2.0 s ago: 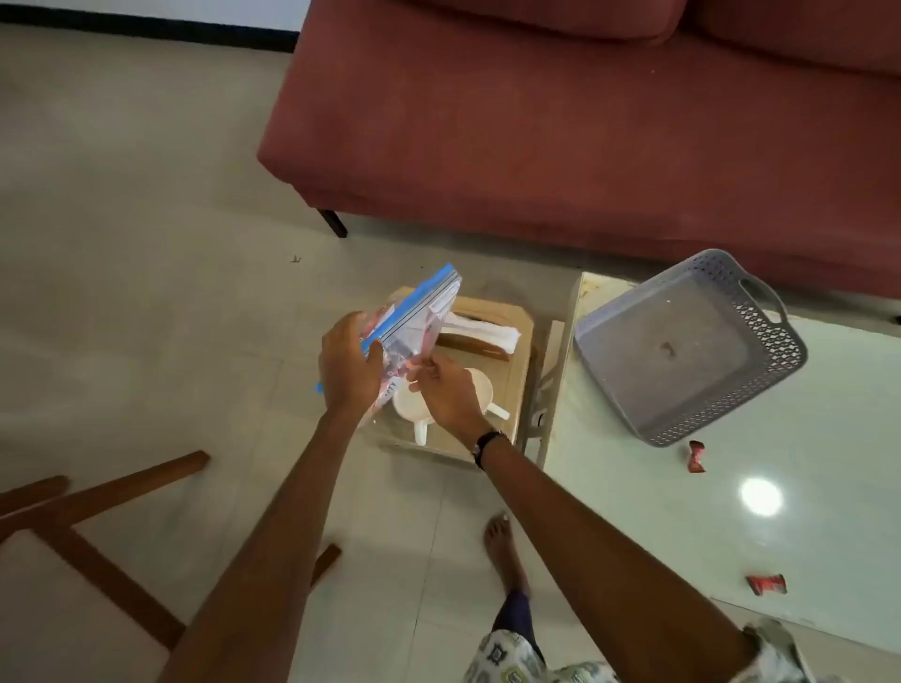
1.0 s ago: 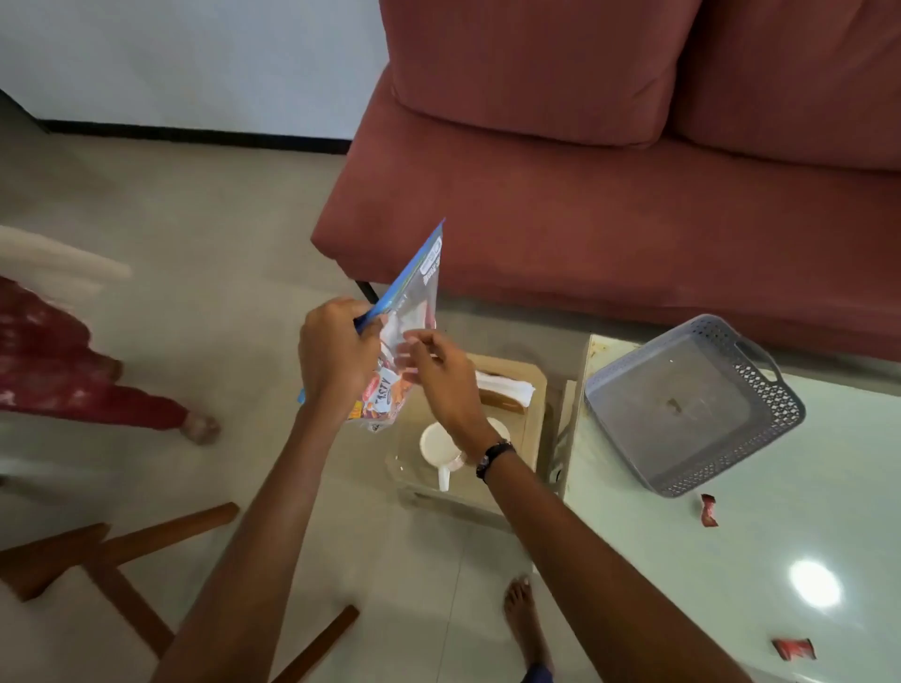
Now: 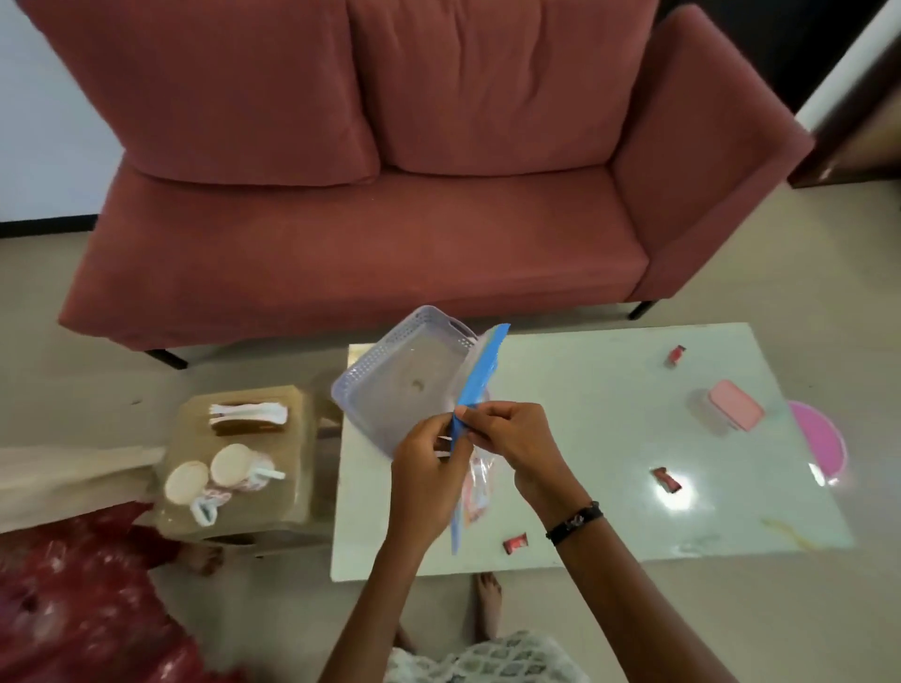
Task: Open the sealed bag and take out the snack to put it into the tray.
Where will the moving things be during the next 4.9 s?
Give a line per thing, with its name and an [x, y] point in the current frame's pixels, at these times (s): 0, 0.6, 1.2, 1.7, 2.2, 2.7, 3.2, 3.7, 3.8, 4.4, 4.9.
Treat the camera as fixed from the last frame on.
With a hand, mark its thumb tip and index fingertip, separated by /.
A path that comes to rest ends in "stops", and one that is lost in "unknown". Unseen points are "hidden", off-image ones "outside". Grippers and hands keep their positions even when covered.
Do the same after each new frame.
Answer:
clear zip bag with blue seal: [473, 430] [539, 461] [521, 477] [490, 491] [474, 494] [448, 475] [443, 503] [434, 488] [437, 486] [448, 509] [456, 505]
red Tasty Nuts packet: hidden hidden hidden hidden hidden hidden hidden hidden [455, 522] [461, 546] [463, 538]
left hand: [467, 424]/[474, 420] [527, 439]/[540, 439] [508, 441]/[512, 457] [492, 460]/[493, 473] [476, 496]/[475, 509] [458, 490]/[451, 516] [445, 496]/[442, 530] [440, 484]/[428, 523] [437, 485]/[423, 518] [454, 459]/[432, 486] [419, 472]/[392, 502]
right hand: [458, 410]/[456, 418] [523, 421]/[527, 433] [509, 435]/[520, 464] [491, 454]/[505, 482] [478, 451]/[490, 480] [457, 521]/[460, 549] [452, 501]/[444, 545] [478, 472]/[474, 515] [473, 478]/[474, 529] [475, 494]/[503, 523] [512, 456]/[531, 486]

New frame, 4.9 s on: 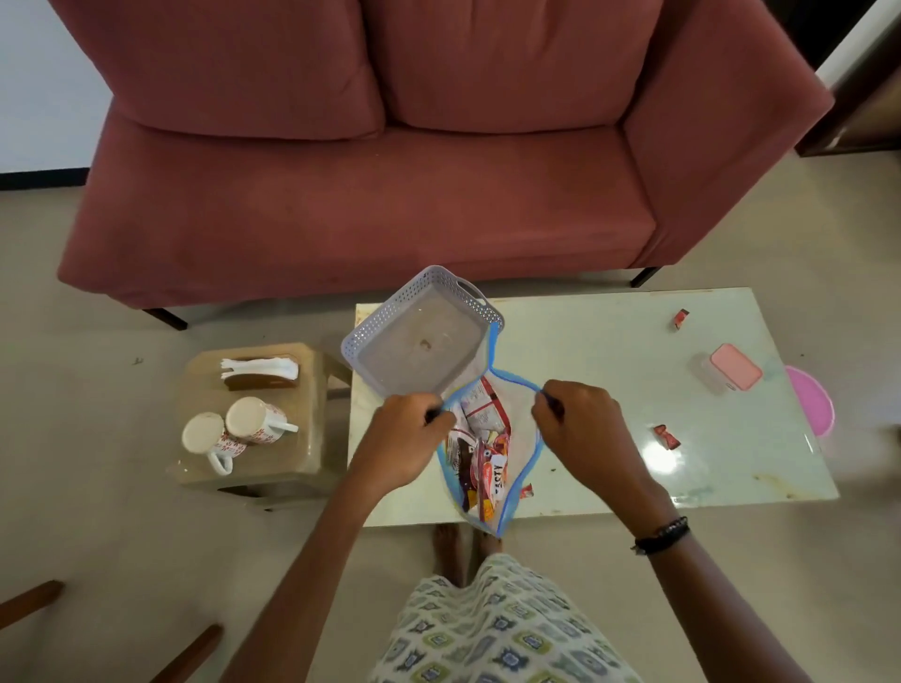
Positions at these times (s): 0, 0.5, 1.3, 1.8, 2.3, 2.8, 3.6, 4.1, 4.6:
clear zip bag with blue seal: [487, 439] [489, 448] [485, 443] [477, 476] [444, 486] [425, 446] [408, 329] [414, 330] [420, 334]
red Tasty Nuts packet: [494, 469] [514, 479] [487, 469] [458, 488] [435, 503] [418, 390] [439, 273] [438, 281] [442, 281]
brown Salted Peanuts packet: [467, 465] [489, 455] [457, 455] hidden hidden hidden hidden [401, 340] [406, 341]
white and red snack packet: [481, 408] [500, 410] [457, 406] [435, 446] [419, 444] [393, 422] [388, 325] [394, 321] [400, 322]
left hand: [450, 410]/[428, 436] [457, 375]/[450, 366] [420, 398]/[415, 405] [410, 433]/[411, 438] [379, 433]/[378, 441] [360, 396]/[361, 408] [366, 317]/[368, 322] [370, 323]/[372, 328] [376, 325]/[378, 332]
right hand: [540, 396]/[559, 423] [527, 410]/[554, 433] [532, 370]/[542, 377] [479, 517]/[468, 522] [464, 499]/[456, 506] [441, 373]/[449, 377] [447, 269]/[451, 271] [447, 275]/[447, 274] [458, 275]/[457, 264]

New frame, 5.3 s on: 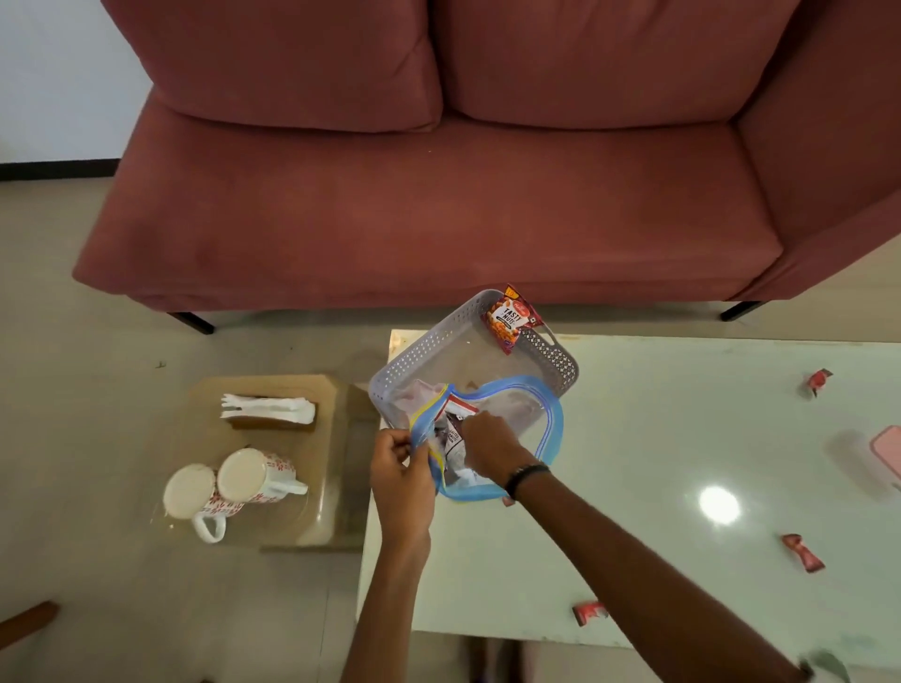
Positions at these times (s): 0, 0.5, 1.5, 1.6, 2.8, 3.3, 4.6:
clear zip bag with blue seal: [481, 437] [484, 446] [489, 444] [491, 441] [474, 408] [479, 415] [464, 439]
brown Salted Peanuts packet: [450, 439] [457, 441] [497, 423] [500, 421] [539, 350] stops
white and red snack packet: [459, 413] [458, 415] [452, 414] [453, 412] [447, 394] [450, 398] [441, 430]
left hand: [422, 440]/[422, 444] [423, 435]/[423, 442] [435, 423]/[432, 430] [434, 420]/[433, 429] [412, 398]/[413, 414] [417, 408]/[419, 421] [407, 426]/[405, 441]
right hand: [471, 439]/[468, 430] [478, 424]/[472, 428] [527, 421]/[523, 406] [525, 423]/[525, 405] [553, 339]/[545, 333] [558, 318]/[561, 309] [461, 426]/[453, 418]

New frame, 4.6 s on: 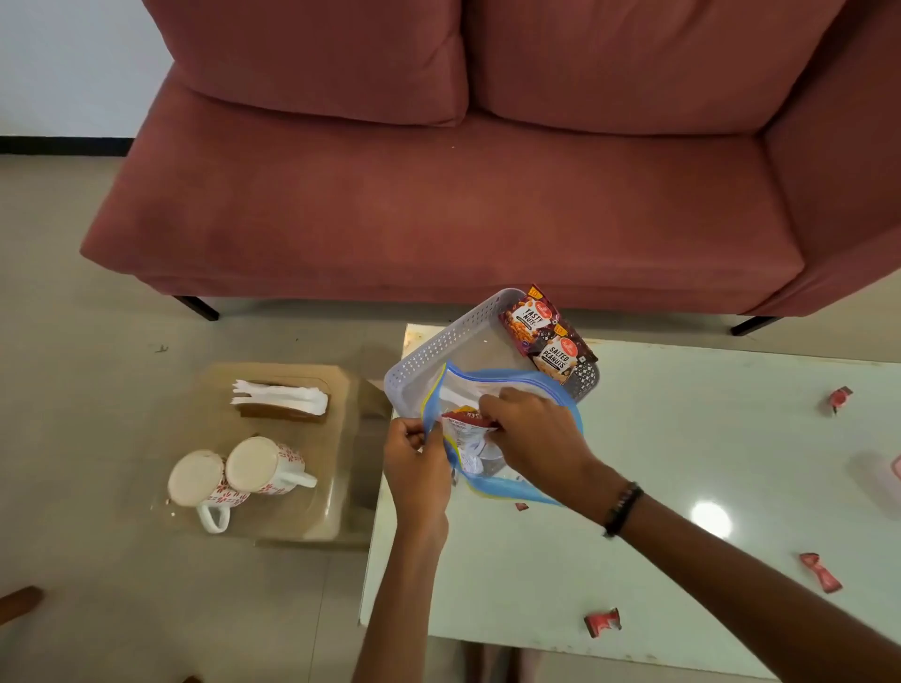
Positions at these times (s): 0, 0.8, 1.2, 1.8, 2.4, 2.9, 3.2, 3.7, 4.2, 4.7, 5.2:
clear zip bag with blue seal: [496, 437] [482, 428] [481, 431] [492, 433] [494, 454] [493, 463] [494, 465] [492, 450] [472, 423] [465, 411] [471, 408]
white and red snack packet: [472, 427] [549, 360] [531, 374] [538, 373] stops
red and yellow Aloo Bhujia packet: hidden [454, 443] [446, 436] [452, 440] [446, 457] [448, 433] [453, 435] [502, 382] [523, 290] [502, 327] [504, 331]
left hand: [436, 420]/[434, 436] [413, 407]/[414, 429] [410, 402]/[414, 425] [431, 402]/[430, 419] [431, 430]/[433, 449] [429, 434]/[430, 449] [431, 430]/[432, 442] [428, 402]/[430, 423] [413, 383]/[416, 400] [416, 373]/[414, 390] [423, 370]/[423, 386]
right hand: [491, 423]/[482, 415] [568, 348]/[563, 343] [554, 366]/[551, 356] [558, 333]/[555, 332] [449, 454]/[449, 442] [462, 426]/[459, 429] [467, 429]/[468, 425] [538, 370]/[547, 376] [554, 276]/[550, 282] [526, 316]/[521, 324] [531, 315]/[524, 308]

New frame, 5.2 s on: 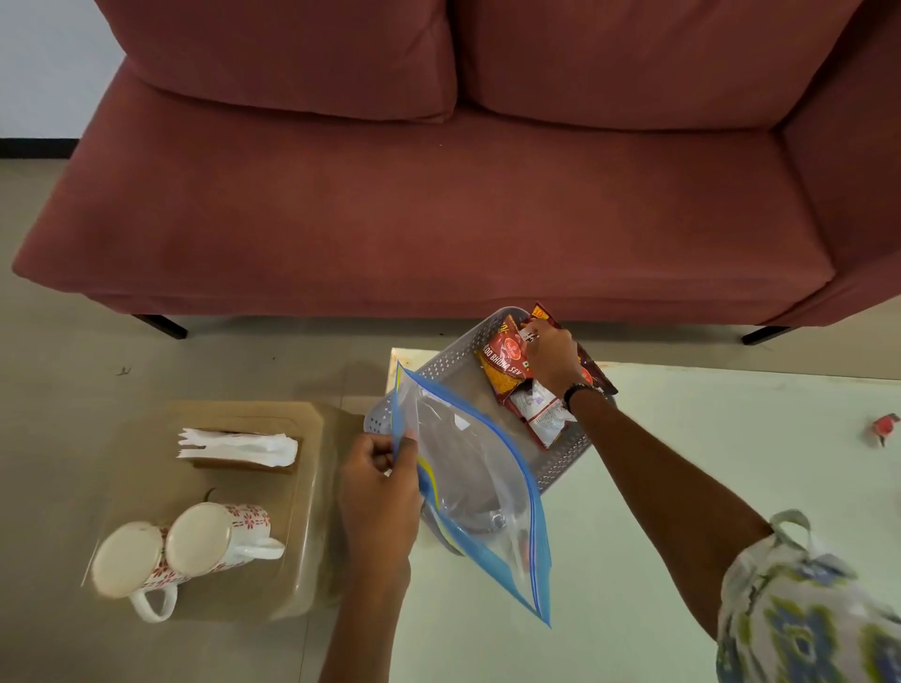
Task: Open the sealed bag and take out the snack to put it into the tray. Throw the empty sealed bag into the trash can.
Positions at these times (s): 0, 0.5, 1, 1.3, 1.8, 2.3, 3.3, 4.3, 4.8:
clear zip bag with blue seal: [472, 482] [550, 494] outside outside outside outside outside outside outside
left hand: [409, 430]/[408, 454] [489, 430]/[489, 445] outside/[850, 513] outside outside outside outside outside outside
right hand: [538, 341]/[528, 332] [595, 565]/[596, 444] outside outside outside outside outside outside outside

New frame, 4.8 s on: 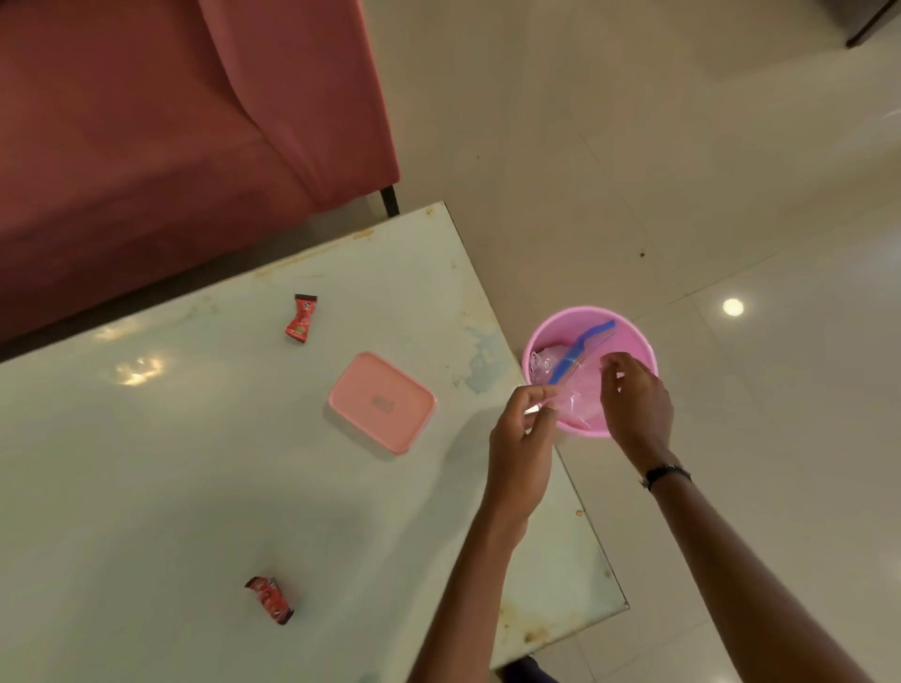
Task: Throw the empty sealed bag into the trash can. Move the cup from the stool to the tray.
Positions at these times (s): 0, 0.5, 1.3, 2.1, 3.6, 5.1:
left hand: [556, 404]/[568, 394] [222, 504]/[237, 471] outside outside outside outside
right hand: [615, 365]/[604, 370] [337, 416]/[318, 414] outside outside outside outside

